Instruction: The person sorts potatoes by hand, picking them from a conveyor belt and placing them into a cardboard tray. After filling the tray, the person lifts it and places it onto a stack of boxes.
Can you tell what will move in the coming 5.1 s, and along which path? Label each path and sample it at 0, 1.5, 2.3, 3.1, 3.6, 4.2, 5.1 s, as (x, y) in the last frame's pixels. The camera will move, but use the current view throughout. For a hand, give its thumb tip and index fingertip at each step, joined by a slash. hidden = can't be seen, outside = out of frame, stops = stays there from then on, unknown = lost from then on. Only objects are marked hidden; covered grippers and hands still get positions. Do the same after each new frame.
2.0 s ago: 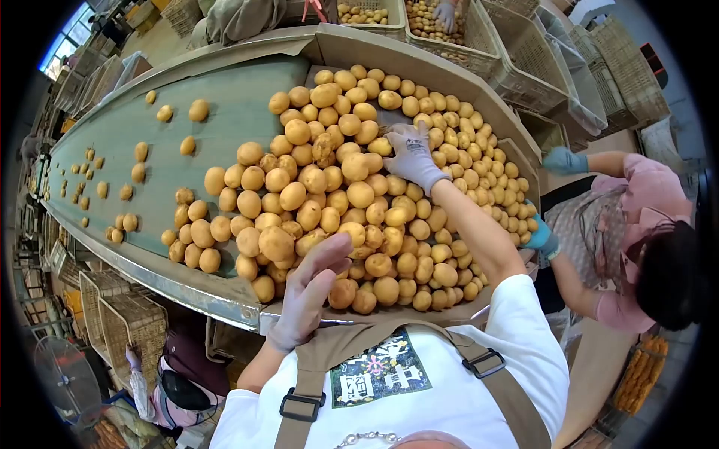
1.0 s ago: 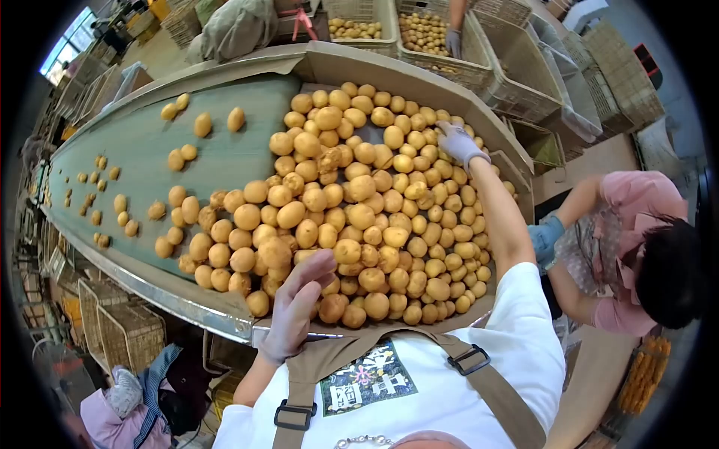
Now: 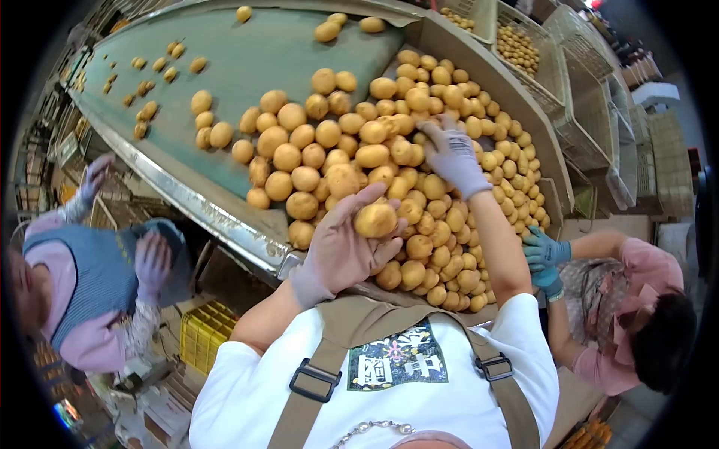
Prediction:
handful of blemished potatoes: (375, 220) (353, 233) (359, 232) (232, 297) hidden hidden hidden
handful of yellow potatoes: hidden hidden hidden hidden hidden (351, 272) (340, 236)
left hand: (349, 197)/(383, 185) (327, 198)/(363, 176) (334, 201)/(381, 190) (200, 291)/(208, 265) (198, 289)/(199, 260) (327, 231)/(360, 216) (298, 205)/(342, 194)
right hand: (429, 141)/(422, 125) (406, 150)/(401, 126) (433, 232)/(435, 211) (436, 243)/(429, 223) (378, 229)/(381, 207) (395, 146)/(392, 129) (406, 93)/(408, 81)

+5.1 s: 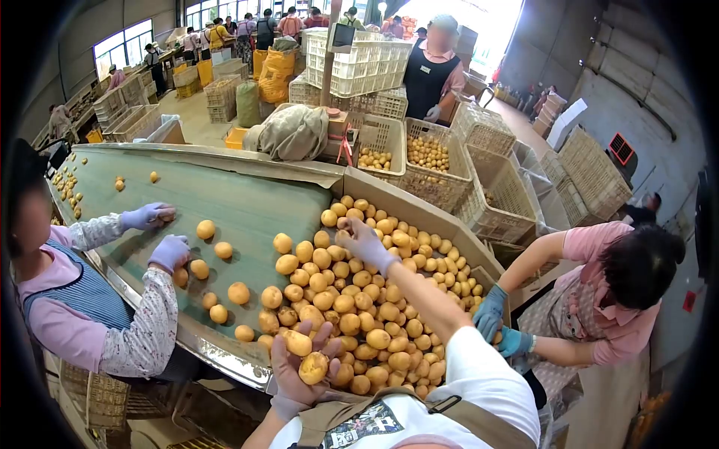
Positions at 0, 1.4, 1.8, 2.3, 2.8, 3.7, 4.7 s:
left hand: (271, 336)/(302, 325) (375, 405)/(370, 404) (385, 398)/(376, 401) (385, 396)/(378, 400) (389, 398)/(379, 404) (387, 400)/(371, 400) (330, 382)/(335, 370)
right hand: (337, 241)/(337, 230) (455, 384)/(450, 379) (485, 409)/(484, 406) (472, 383)/(481, 371) (464, 383)/(466, 376) outside (475, 331)/(476, 329)

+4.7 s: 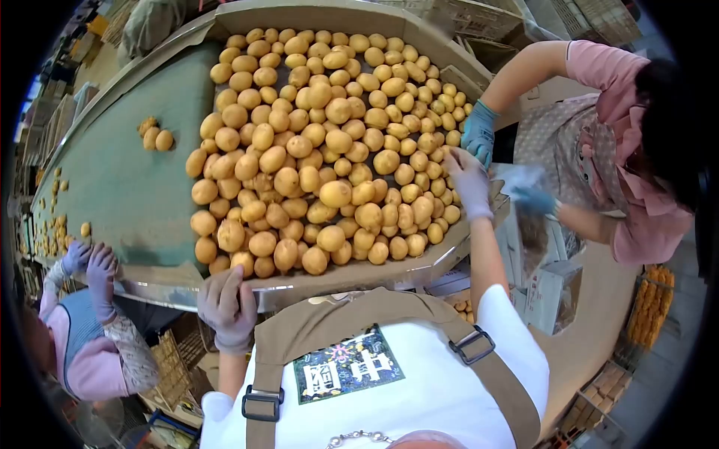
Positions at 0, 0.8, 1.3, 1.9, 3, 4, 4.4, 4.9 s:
round yellow potato: hidden (415, 138) (433, 121) hidden hidden hidden hidden hidden
handful of yellow potatoes: hidden hidden hidden hidden hidden hidden (433, 208) (273, 272)
left hand: (244, 283)/(240, 268) (241, 278)/(236, 262) (236, 281)/(230, 272) (232, 282)/(221, 269) (263, 283)/(261, 261) (290, 263)/(293, 236) (288, 264)/(290, 237) (269, 239)/(291, 229)
right hand: (447, 154)/(451, 150) (396, 143)/(420, 125) (426, 131)/(435, 98) (376, 88)/(384, 55) (434, 225)/(434, 210) (430, 214)/(442, 189) (429, 215)/(444, 190) (345, 152)/(341, 147)

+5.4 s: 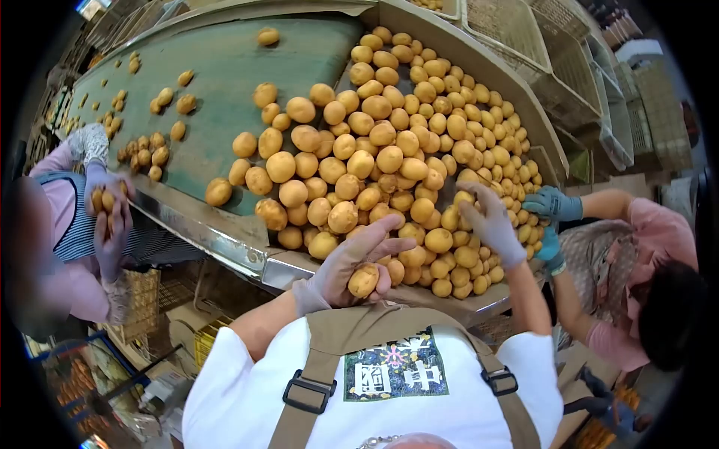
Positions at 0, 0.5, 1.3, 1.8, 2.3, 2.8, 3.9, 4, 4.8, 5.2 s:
handful of yellow potatoes: (363, 281) (341, 249) (344, 245) (363, 237) (335, 237) (361, 227) (359, 220) (347, 221) (340, 218) (354, 217)
left hand: (374, 231)/(399, 225) (327, 208)/(370, 204) (325, 202)/(368, 196) (343, 200)/(377, 196) (317, 205)/(363, 192) (334, 195)/(380, 186) (332, 192)/(380, 181) (320, 195)/(365, 180) (314, 193)/(357, 175) (332, 189)/(377, 179)
right hand: (459, 209)/(455, 192) (421, 188)/(419, 181) (498, 109)/(497, 98) (485, 128)/(479, 123) (453, 115)/(464, 101) (450, 211)/(454, 191) (455, 210)/(455, 198) (459, 216)/(461, 203) (452, 180)/(466, 144) (481, 258)/(486, 237)

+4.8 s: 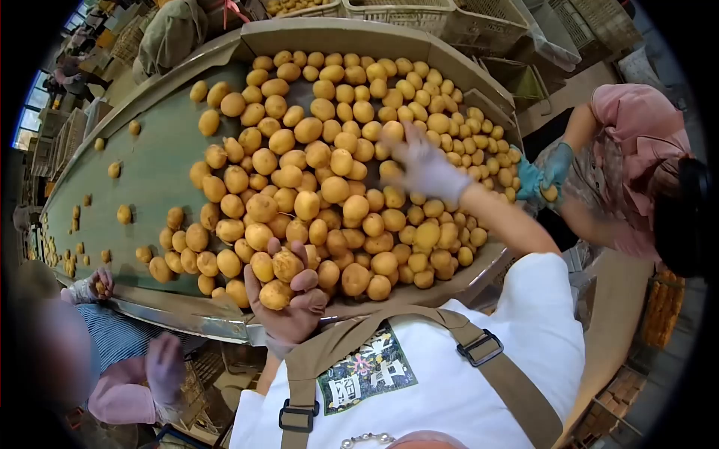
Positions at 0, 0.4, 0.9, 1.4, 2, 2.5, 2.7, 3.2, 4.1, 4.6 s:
handful of yellow potatoes: (275, 277) (287, 272) (274, 284) (276, 294) (273, 292) (273, 282) (268, 283) (270, 282) (240, 380) hidden
oblong yellow potato: hidden hidden hidden hidden (428, 180) (391, 172) (389, 192) (467, 127) hidden hidden
left hand: (249, 266)/(271, 239) (261, 256)/(289, 233) (249, 271)/(270, 249) (245, 279)/(273, 259) (245, 279)/(269, 256) (245, 270)/(267, 247) (239, 272)/(260, 249) (241, 268)/(265, 248) (227, 390)/(232, 371) (246, 331)/(244, 321)
right hand: (387, 174)/(386, 131) (447, 236)/(445, 213) (423, 202)/(429, 184) (400, 195)/(415, 179) (449, 169)/(419, 156) (379, 193)/(378, 156) (398, 151)/(366, 178) (408, 153)/(406, 166) (372, 142)/(359, 117) (430, 193)/(419, 168)

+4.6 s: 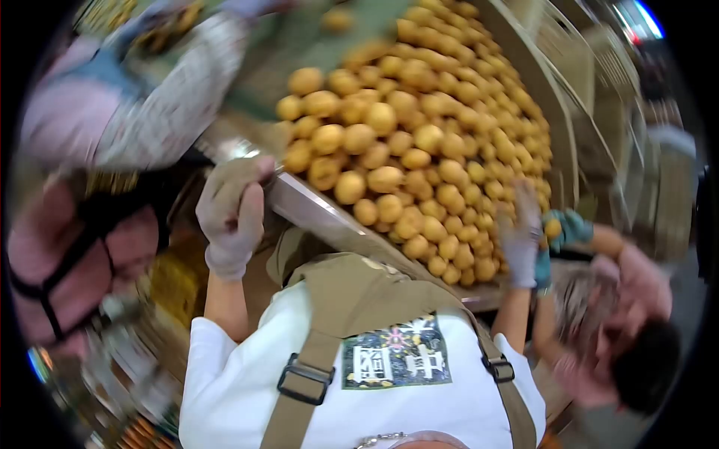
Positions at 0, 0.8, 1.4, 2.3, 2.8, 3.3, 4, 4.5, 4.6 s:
handful of yellow potatoes: hidden hidden hidden (338, 187) (335, 192) (308, 146) (294, 155) (334, 174) (346, 178)
left hand: (253, 184)/(266, 169) (343, 172)/(349, 161) (326, 158)/(371, 160) (338, 156)/(367, 156) (333, 142)/(373, 142) (283, 110)/(341, 98) (270, 124)/(315, 111) (313, 143)/(354, 135) (325, 143)/(370, 140)
right hand: (500, 208)/(511, 183) (414, 195)/(432, 177) (424, 201)/(428, 185) (405, 165)/(395, 140) (413, 159)/(411, 134) (373, 114)/(373, 93) (385, 129)/(391, 92) (568, 122)/(583, 105) (497, 102)/(500, 78)

